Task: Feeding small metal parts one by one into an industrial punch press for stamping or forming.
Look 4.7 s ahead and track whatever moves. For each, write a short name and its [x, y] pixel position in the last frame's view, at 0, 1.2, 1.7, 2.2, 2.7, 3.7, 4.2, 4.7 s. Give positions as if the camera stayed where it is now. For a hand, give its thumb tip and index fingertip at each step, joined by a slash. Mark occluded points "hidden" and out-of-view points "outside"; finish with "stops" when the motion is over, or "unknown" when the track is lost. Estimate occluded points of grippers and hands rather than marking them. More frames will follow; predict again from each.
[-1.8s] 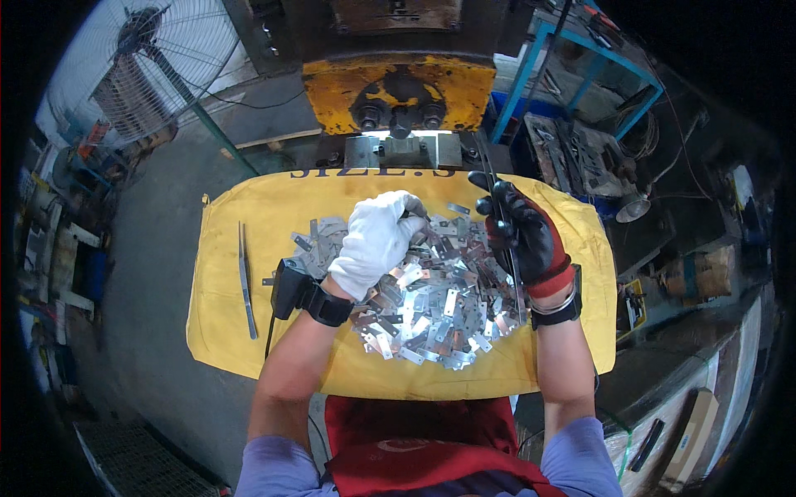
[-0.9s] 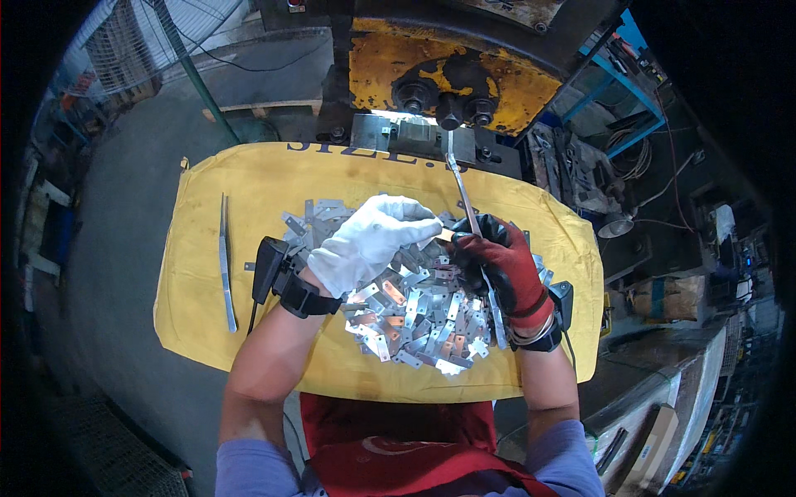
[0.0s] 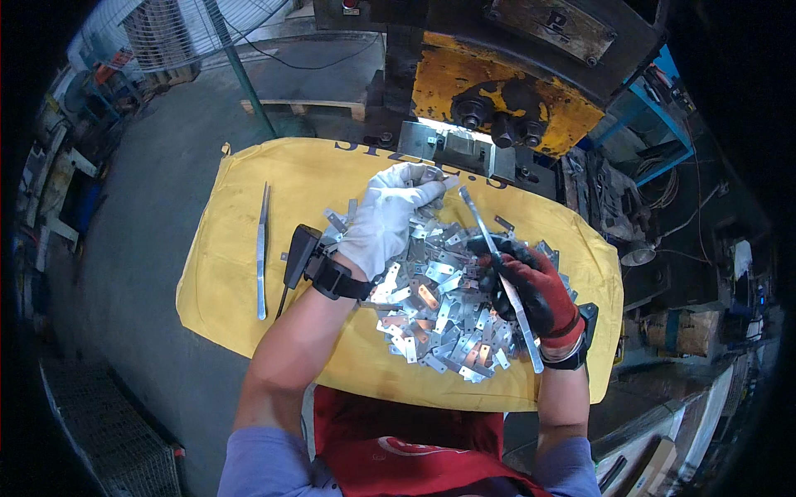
long metal tweezers: [502, 276] [492, 228] [513, 241] [506, 239] [500, 225] [531, 248] [526, 261] [525, 262]
small flat metal plate: [449, 183] [461, 144] [458, 142] hidden hidden hidden hidden hidden
left hand: [440, 186]/[442, 177] [437, 202]/[448, 201] [434, 202]/[445, 196] [440, 203]/[450, 196] [436, 204]/[443, 198] [421, 214]/[434, 195] [416, 222]/[428, 213] [411, 224]/[427, 214]
right hand: [512, 256]/[487, 244] [492, 189]/[468, 186] [519, 207]/[491, 200] [509, 206]/[484, 201] [496, 189]/[476, 186] [538, 216]/[509, 205] [534, 229]/[508, 217] [534, 229]/[506, 218]

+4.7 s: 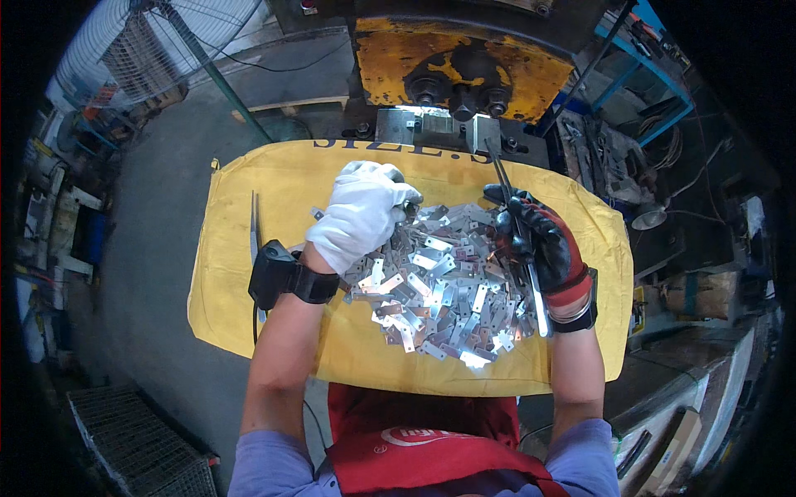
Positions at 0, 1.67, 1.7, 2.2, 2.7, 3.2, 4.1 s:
long metal tweezers: [520, 239] [486, 249] [486, 246] [473, 262] [483, 226] [489, 207] [463, 247]
small flat metal plate: hidden [459, 220] [456, 215] [415, 176] [440, 132] [438, 121] [408, 157]
left hand: [399, 212]/[413, 199] [445, 222]/[439, 216] [442, 217]/[436, 212] [407, 173]/[409, 181] [393, 161]/[403, 170] [397, 165]/[407, 172] [394, 162]/[405, 163]
right hand: [525, 202]/[495, 194] [482, 235]/[470, 234] [483, 233]/[470, 231] [476, 246]/[454, 239] [474, 183]/[456, 186] [486, 161]/[459, 167] [450, 209]/[433, 217]

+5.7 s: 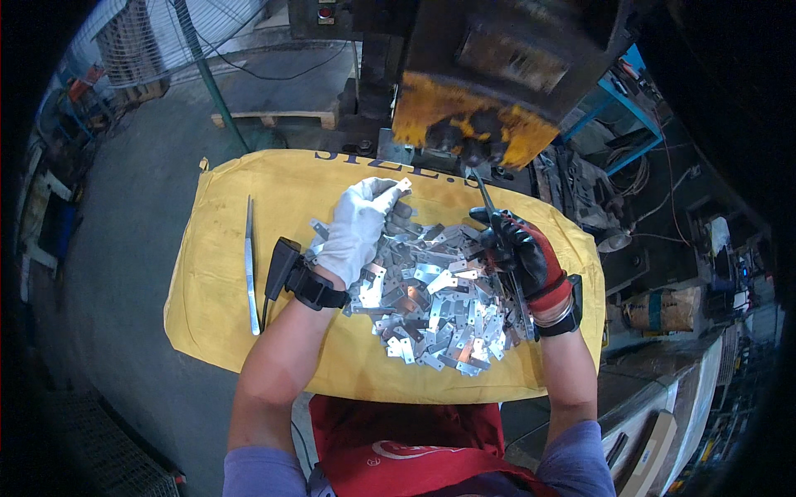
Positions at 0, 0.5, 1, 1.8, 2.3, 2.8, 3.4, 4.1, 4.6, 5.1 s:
long metal tweezers: [506, 251] [485, 222] [463, 263] [479, 234] [499, 243] [502, 245] [498, 252] [495, 232] [512, 250] [493, 258]
small flat metal plate: [402, 186] [410, 192] [400, 180] [440, 149] [439, 149] [439, 149] hidden hidden hidden hidden
left hand: [404, 186]/[405, 194] [409, 190]/[406, 194] [392, 179]/[395, 187] [392, 174]/[400, 195] [387, 171]/[396, 192] [383, 166]/[391, 186] [382, 165]/[391, 187] [395, 192]/[392, 182] [404, 233]/[401, 223] [431, 219]/[435, 207]
right hand: [508, 219]/[480, 216] [478, 184]/[456, 187] [462, 245]/[439, 241] [476, 191]/[451, 193] [507, 217]/[473, 215] [510, 214]/[475, 212] [498, 220]/[471, 217] [498, 190]/[470, 187] [518, 218]/[490, 210] [492, 228]/[470, 223]

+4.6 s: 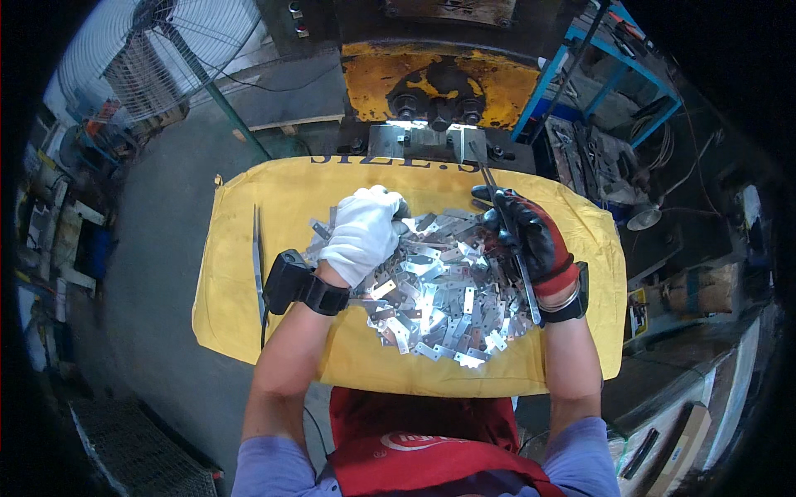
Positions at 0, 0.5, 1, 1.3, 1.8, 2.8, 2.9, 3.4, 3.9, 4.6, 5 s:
long metal tweezers: [511, 234] [487, 243] [477, 244] [478, 237] [485, 237] [490, 236] [488, 235] [462, 259] [479, 231] [495, 220] [489, 221]
small flat metal plate: hidden [438, 213] [440, 220] [449, 225] [435, 205] hidden hidden [397, 182] [429, 145] [423, 137] hidden
left hand: [404, 225]/[399, 215] [423, 208]/[427, 195] [429, 212]/[432, 211] [439, 228]/[445, 230] [426, 213]/[423, 203] [423, 229]/[415, 217] [421, 221]/[413, 210] [391, 180]/[394, 178] [382, 165]/[391, 168] [376, 165]/[386, 169] [370, 165]/[378, 165]
right hand: [512, 198]/[484, 193] [483, 212]/[462, 208] [466, 230]/[455, 226] [463, 234]/[460, 224] [472, 224]/[464, 212] [478, 217]/[467, 212] [477, 218]/[465, 213] [460, 243]/[440, 241] [470, 193]/[449, 198] [496, 187]/[467, 193] [483, 200]/[461, 197]

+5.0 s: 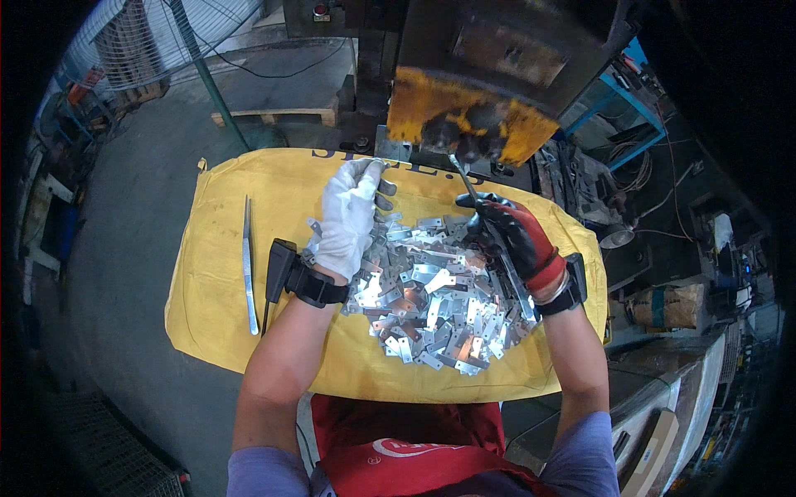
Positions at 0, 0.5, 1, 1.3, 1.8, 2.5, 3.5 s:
long metal tweezers: [495, 234] [498, 231] [493, 253] [480, 261] [472, 267] [474, 231] [479, 231]
small flat metal plate: hidden hidden [407, 188] [409, 176] [420, 183] [439, 143] [439, 147]
left hand: [378, 165]/[383, 166] [424, 224]/[425, 212] [402, 188]/[402, 183] [395, 176]/[398, 171] [403, 175]/[402, 175] [399, 173]/[400, 175] [394, 171]/[393, 166]
right hand: [492, 213]/[468, 208] [500, 187]/[469, 185] [495, 229]/[466, 224] [483, 241]/[455, 235] [471, 247]/[449, 242] [465, 192]/[445, 190] [470, 194]/[451, 192]

